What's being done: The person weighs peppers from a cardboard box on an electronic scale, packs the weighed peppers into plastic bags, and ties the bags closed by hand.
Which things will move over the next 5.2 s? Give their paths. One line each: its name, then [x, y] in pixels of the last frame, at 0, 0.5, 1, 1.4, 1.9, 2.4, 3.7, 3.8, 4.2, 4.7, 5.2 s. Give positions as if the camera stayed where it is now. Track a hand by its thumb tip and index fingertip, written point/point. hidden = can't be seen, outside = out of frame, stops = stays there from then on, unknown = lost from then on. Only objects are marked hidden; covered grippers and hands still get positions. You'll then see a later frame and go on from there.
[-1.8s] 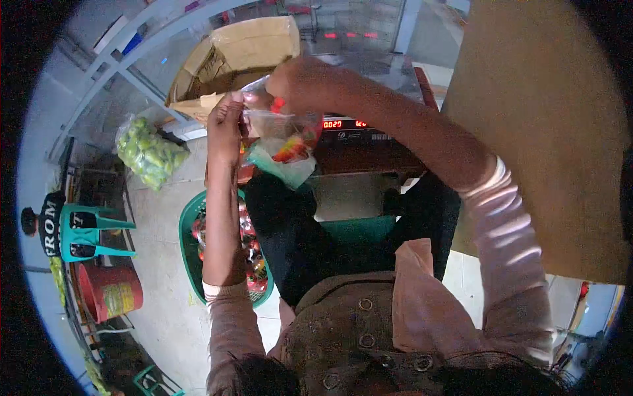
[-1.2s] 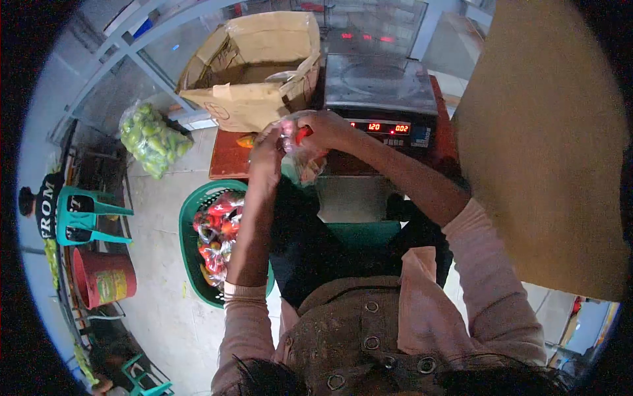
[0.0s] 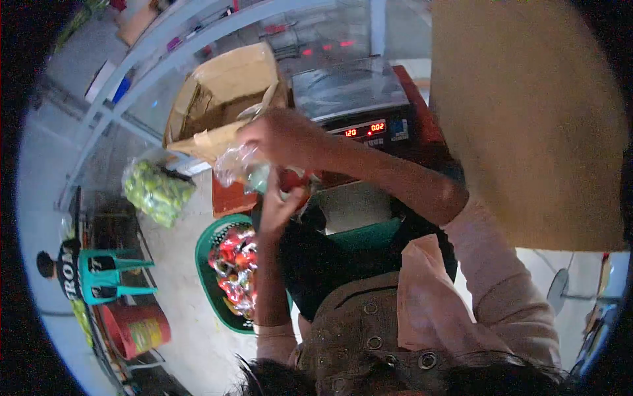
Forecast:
clear plastic bag of peppers: [282, 178] [311, 162] [341, 167] [346, 177] [321, 161] [328, 161] [323, 192] [329, 190] [324, 189] [346, 198] [357, 198]
left hand: [292, 180]/[294, 170] [288, 160]/[296, 155] [321, 171]/[318, 159] [319, 161]/[319, 152] [284, 136]/[300, 134] [322, 156]/[326, 146] [339, 140]/[340, 139] [351, 144]/[352, 145] [347, 145]/[350, 142] [373, 150]/[377, 151] [393, 158]/[394, 158]
right hand: [248, 159]/[249, 149] [357, 106]/[357, 92] [370, 148]/[352, 148] [380, 153]/[352, 149] [371, 149]/[361, 135] [327, 114]/[323, 109] [348, 151]/[345, 147] [346, 149]/[343, 144] [348, 151]/[345, 146] [356, 153]/[353, 148] [369, 156]/[364, 150]

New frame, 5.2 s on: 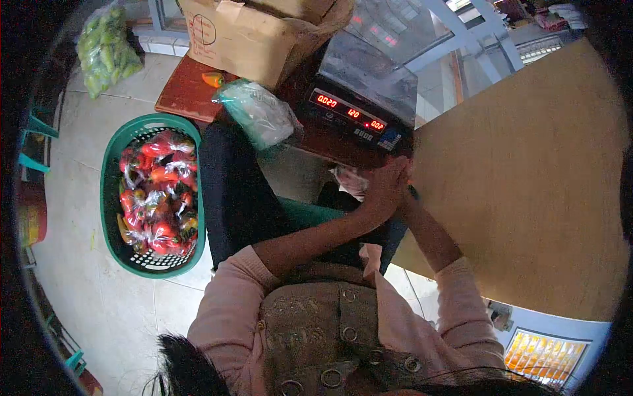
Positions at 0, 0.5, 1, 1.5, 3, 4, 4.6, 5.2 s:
clear plastic bag of peppers: [352, 181] [361, 166] [360, 160] [370, 148] [384, 110] [390, 57] [368, 108] [363, 134]
left hand: [411, 169]/[407, 169] [422, 181]/[416, 181] [414, 168]/[411, 166] [371, 94]/[370, 98] [392, 84]/[400, 74] [435, 107]/[430, 99] [388, 103]/[386, 91] [350, 135]/[350, 122]
right hand: [395, 154]/[389, 145] [390, 163]/[384, 153] [389, 163]/[381, 153] [380, 147]/[375, 121] [388, 111]/[389, 86] [356, 108]/[373, 88] [384, 109]/[380, 103] [390, 115]/[383, 110]

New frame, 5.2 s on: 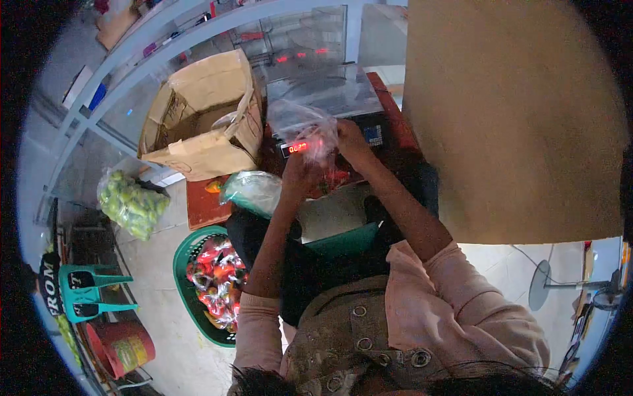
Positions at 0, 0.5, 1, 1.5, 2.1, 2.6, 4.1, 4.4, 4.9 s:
clear plastic bag of peppers: [322, 160] [329, 167] [323, 168] [344, 171] [341, 174] [321, 193] [339, 203] [340, 144] [360, 194]
left hand: [318, 167]/[312, 157] [330, 176]/[334, 174] [305, 146]/[314, 148] [328, 152]/[328, 143] [315, 154]/[322, 153] [300, 194]/[303, 188] [329, 197]/[327, 187] [316, 133]/[310, 131] [346, 175]/[343, 163]
right hand: [322, 134]/[319, 132] [302, 146]/[299, 136] [366, 123]/[364, 120] [360, 159]/[337, 159] [333, 163]/[329, 152] [337, 187]/[341, 181] [372, 134]/[371, 126] [313, 193]/[310, 177] [359, 129]/[351, 127]

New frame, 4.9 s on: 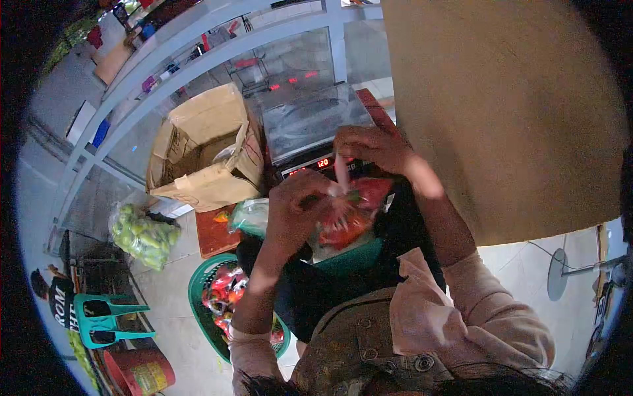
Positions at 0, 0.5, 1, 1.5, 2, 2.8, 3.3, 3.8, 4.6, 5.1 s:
clear plastic bag of peppers: [350, 214] [330, 184] [368, 185] [377, 219] [330, 182] [344, 184] [363, 207] [363, 197] [328, 195] [325, 194]
left hand: [334, 198]/[330, 188] [310, 176]/[303, 173] [342, 167]/[337, 161] [357, 195]/[354, 190] [322, 178]/[320, 175] [326, 186]/[322, 187] [354, 211]/[350, 205] [338, 183]/[334, 185] [329, 195]/[324, 194] [324, 195]/[321, 190]
right hand: [344, 154]/[338, 151] [331, 205]/[330, 212] [344, 187]/[335, 194] [362, 175]/[356, 170] [344, 195]/[345, 202] [341, 202]/[329, 207] [360, 194]/[356, 188] [349, 195]/[338, 194] [335, 184]/[337, 191] [327, 187]/[331, 185]

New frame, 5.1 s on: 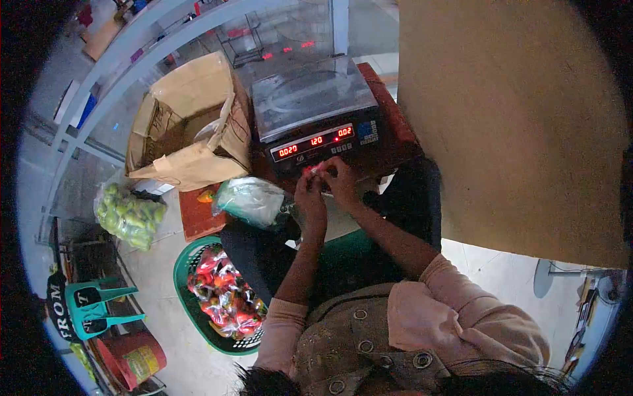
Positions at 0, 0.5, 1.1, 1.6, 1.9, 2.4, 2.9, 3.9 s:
clear plastic bag of peppers: [318, 176] [314, 174] [312, 180] [321, 183] [321, 182] [328, 188] [329, 193] [335, 203]
left hand: [317, 178]/[314, 172] [320, 182]/[314, 169] [311, 185]/[308, 177] [316, 172]/[314, 171] [314, 170]/[311, 172] [315, 172]/[311, 170] [315, 176]/[312, 173] [332, 206]/[331, 198]
right hand: [321, 169]/[326, 168] [317, 171]/[320, 165] [314, 171]/[318, 166] [318, 170]/[321, 167] [316, 166]/[320, 161] [318, 169]/[321, 165] [319, 174]/[318, 168] [330, 183]/[335, 185]

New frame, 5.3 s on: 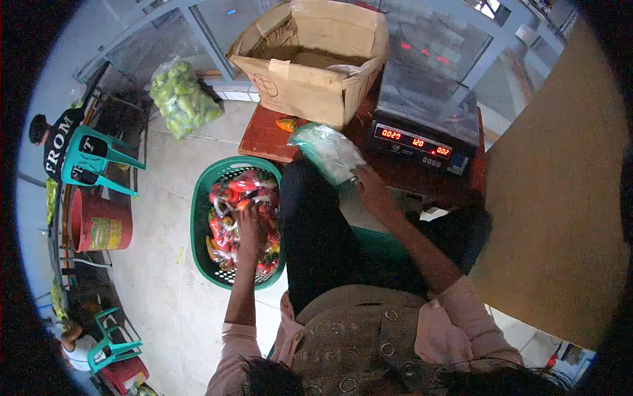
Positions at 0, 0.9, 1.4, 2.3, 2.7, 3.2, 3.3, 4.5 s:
empty clear plastic bag: hidden hidden [338, 149] [447, 158] [450, 171] [430, 194] [422, 194] [408, 194]
left hand: [265, 221]/[258, 202] [321, 187]/[318, 171] [333, 157]/[330, 135] [330, 150]/[325, 140] [349, 171]/[336, 140] [394, 208]/[388, 177] [399, 232]/[393, 189] [389, 213]/[393, 205]
right hand: [356, 182]/[353, 172] [346, 156]/[345, 152] [337, 150]/[338, 147] [491, 150]/[486, 135] [499, 163]/[492, 150] [473, 160]/[469, 156] [459, 163]/[454, 160] [436, 178]/[433, 169]

